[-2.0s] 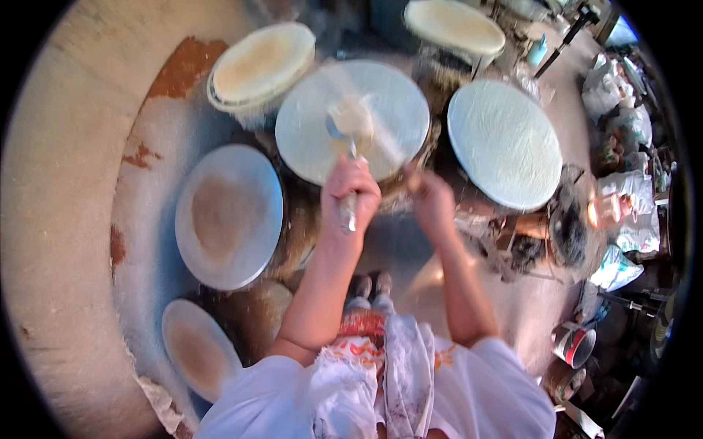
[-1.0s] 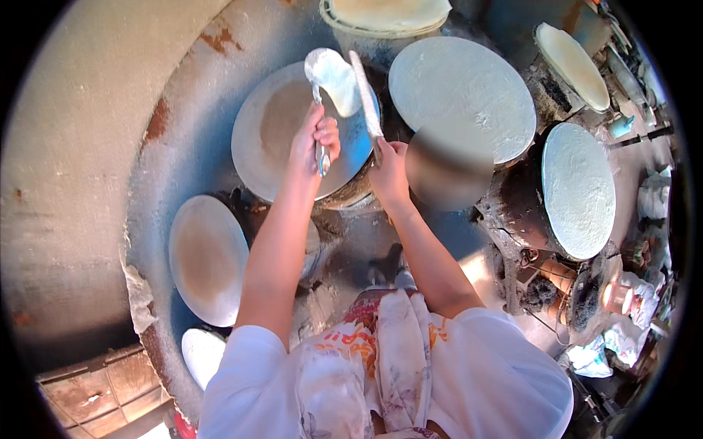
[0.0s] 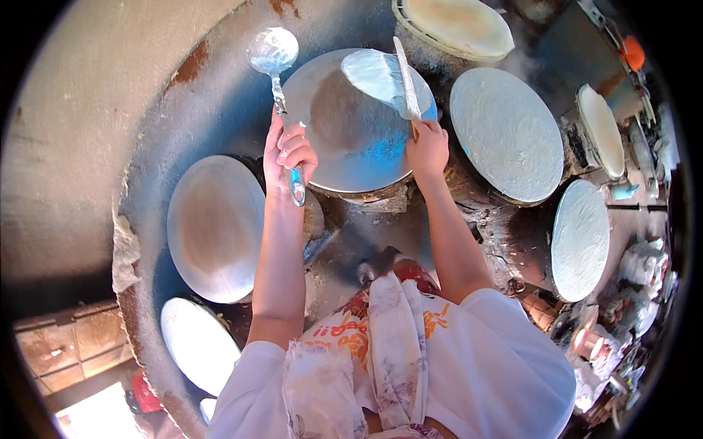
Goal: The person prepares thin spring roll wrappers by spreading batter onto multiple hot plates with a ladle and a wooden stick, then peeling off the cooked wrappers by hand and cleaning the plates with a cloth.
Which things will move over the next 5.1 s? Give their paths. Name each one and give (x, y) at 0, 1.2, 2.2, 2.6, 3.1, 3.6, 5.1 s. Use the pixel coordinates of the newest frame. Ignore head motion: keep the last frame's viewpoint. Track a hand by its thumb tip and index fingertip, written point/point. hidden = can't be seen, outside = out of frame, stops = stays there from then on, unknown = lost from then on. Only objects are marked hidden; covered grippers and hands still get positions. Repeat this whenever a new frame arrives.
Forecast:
metal ladle: (281, 108) (275, 132) (251, 139) (287, 99) (181, 280) (153, 419) (395, 107)
long flat wooden stick: (409, 90) (364, 100) (352, 136) (391, 134) (372, 167) (388, 206) (401, 123)
left hand: (277, 118)/(279, 136) (277, 150)/(286, 137) (263, 157)/(239, 135) (276, 122)/(310, 149) (209, 300)/(158, 260) (176, 415)/(129, 405) (404, 115)/(389, 93)
right hand: (417, 138)/(411, 121) (404, 99)/(388, 94) (401, 102)/(392, 104) (446, 109)/(437, 109) (404, 195)/(396, 185) (392, 230)/(394, 221) (429, 166)/(422, 150)

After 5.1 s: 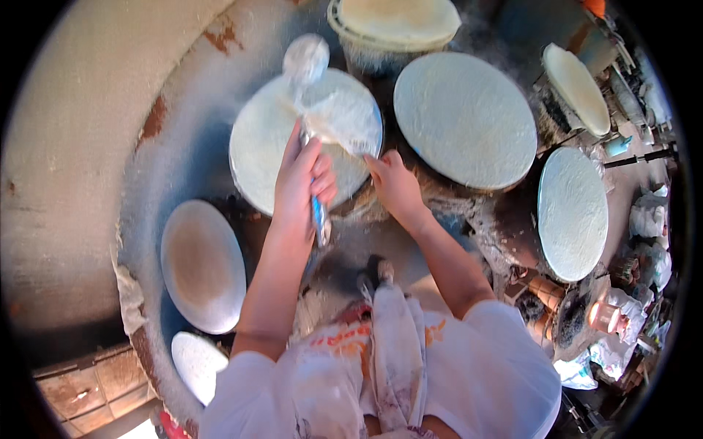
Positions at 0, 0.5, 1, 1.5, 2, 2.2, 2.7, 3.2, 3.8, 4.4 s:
metal ladle: (308, 132) (286, 167) (308, 206) outside outside outside outside outside outside hidden
long flat wooden stick: (343, 137) (363, 157) (337, 190) (328, 358) outside outside outside outside (176, 433) outside
thin round cooked wrapper with a browned center: outside outside outside outside outside outside (266, 438) outside outside outside
left hand: (317, 137)/(309, 117) (285, 151)/(283, 173) (314, 195)/(315, 217) outside outside/(354, 437) outside outside outside outside (246, 44)/(245, 40)
right hand: (379, 173)/(369, 159) (409, 186)/(399, 173) (374, 221)/(368, 206) (368, 332)/(351, 334) (292, 431)/(281, 430) (244, 437)/(238, 434) (228, 432)/(222, 432) outside outside/(180, 437) outside

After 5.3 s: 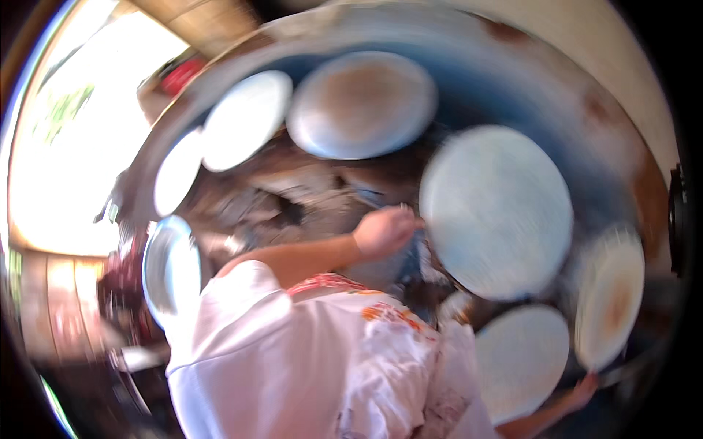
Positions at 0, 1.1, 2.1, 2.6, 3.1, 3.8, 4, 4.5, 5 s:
metal ladle: hidden (198, 257) (82, 267) (137, 259) (166, 181) (385, 123) (387, 107) (349, 84) (305, 88)
long flat wooden stick: (615, 375) (186, 237) (90, 248) (153, 255) (233, 200) (393, 174) (397, 154) (399, 117) (394, 118)
left hand: (400, 233)/(411, 223) (197, 256)/(196, 255) (67, 264)/(72, 270) (134, 261)/(132, 271) (156, 171)/(155, 184) (391, 127)/(403, 107) (391, 113)/(402, 95) (359, 89)/(369, 73) (304, 83)/(299, 86)
right hand: (596, 371)/(597, 368) (195, 237)/(195, 234) (93, 251)/(91, 244) (161, 270)/(162, 264) (241, 251)/(237, 238) (370, 195)/(391, 188) (376, 180)/(394, 166) (381, 163)/(390, 147) (377, 158)/(385, 141)

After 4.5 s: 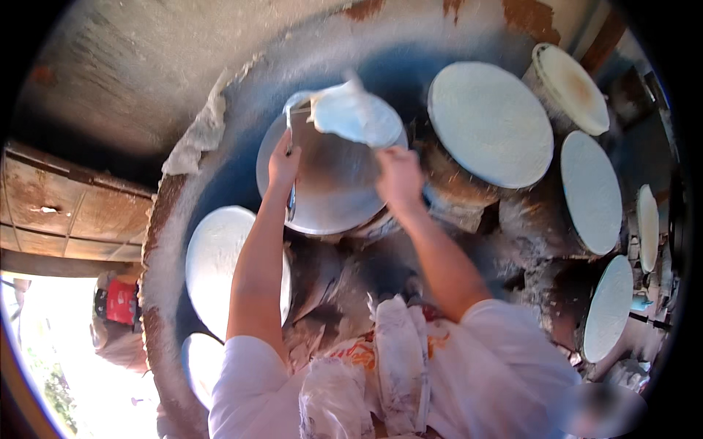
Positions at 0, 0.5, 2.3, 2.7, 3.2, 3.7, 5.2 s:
metal ladle: (290, 148) (266, 180) (301, 222) (296, 244) (322, 221) (231, 345) (343, 220)
long flat wooden stick: (370, 126) (363, 133) (344, 157) (357, 157) (355, 142) (309, 243) (438, 154)
left hand: (306, 141)/(297, 123) (260, 175)/(262, 179) (312, 241)/(292, 215) (290, 254)/(311, 277) (313, 222)/(326, 245) (245, 366)/(215, 328) (333, 217)/(328, 255)
right hand: (393, 172)/(387, 155) (383, 175)/(374, 157) (391, 126)/(377, 129) (410, 114)/(394, 120) (409, 132)/(393, 130) (315, 255)/(317, 250) (461, 202)/(458, 184)

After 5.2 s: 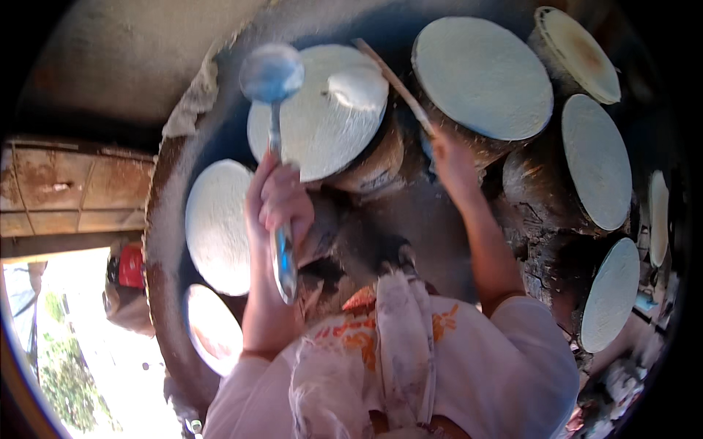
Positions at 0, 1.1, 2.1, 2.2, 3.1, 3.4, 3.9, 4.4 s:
metal ladle: (276, 154) (285, 180) (210, 331) (205, 325) (194, 380) (192, 386) (197, 390) (199, 399)
long flat wooden stick: (404, 97) (371, 108) (232, 316) (233, 315) (211, 328) (203, 328) (195, 318) (192, 329)
left hand: (268, 152)/(261, 187) (269, 179)/(275, 201) (205, 327)/(210, 338) (202, 322)/(206, 331) (192, 378)/(201, 386) (194, 387)/(202, 393) (198, 392)/(190, 389) (204, 401)/(194, 399)
right hand: (432, 145)/(429, 126) (393, 144)/(394, 125) (253, 329)/(239, 319) (251, 325)/(236, 315) (227, 323)/(219, 325) (215, 322)/(210, 324) (205, 306)/(201, 311) (203, 306)/(198, 312)

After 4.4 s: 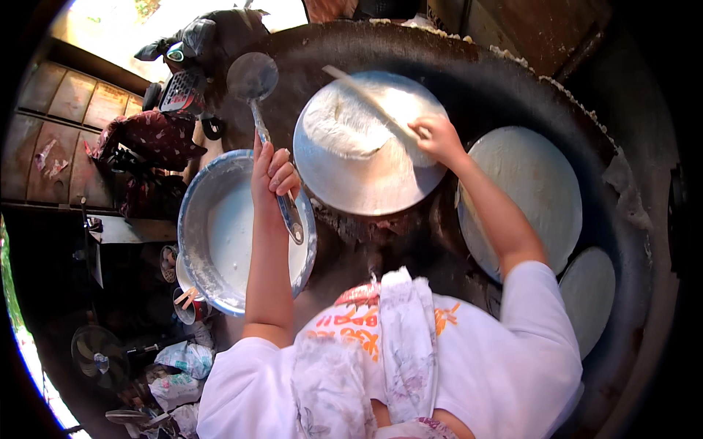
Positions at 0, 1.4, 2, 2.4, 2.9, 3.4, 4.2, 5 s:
metal ladle: (265, 137) (253, 158) (151, 231) (164, 222) (245, 195) (360, 172) (383, 137) (247, 207)
long flat wooden stick: (379, 108) (375, 183) (324, 225) (325, 224) (367, 218) (452, 176) (450, 196) (502, 183)
left hand: (263, 147)/(262, 127) (248, 169)/(254, 200) (160, 250)/(143, 214) (179, 248)/(162, 213) (258, 230)/(242, 182) (367, 207)/(358, 157) (388, 124)/(374, 136) (240, 202)/(238, 211)
right hand: (423, 138)/(413, 128) (444, 197)/(435, 194) (319, 244)/(328, 235) (326, 237)/(328, 226) (392, 240)/(394, 224) (447, 215)/(449, 198) (452, 244)/(458, 230) (499, 259)/(507, 254)

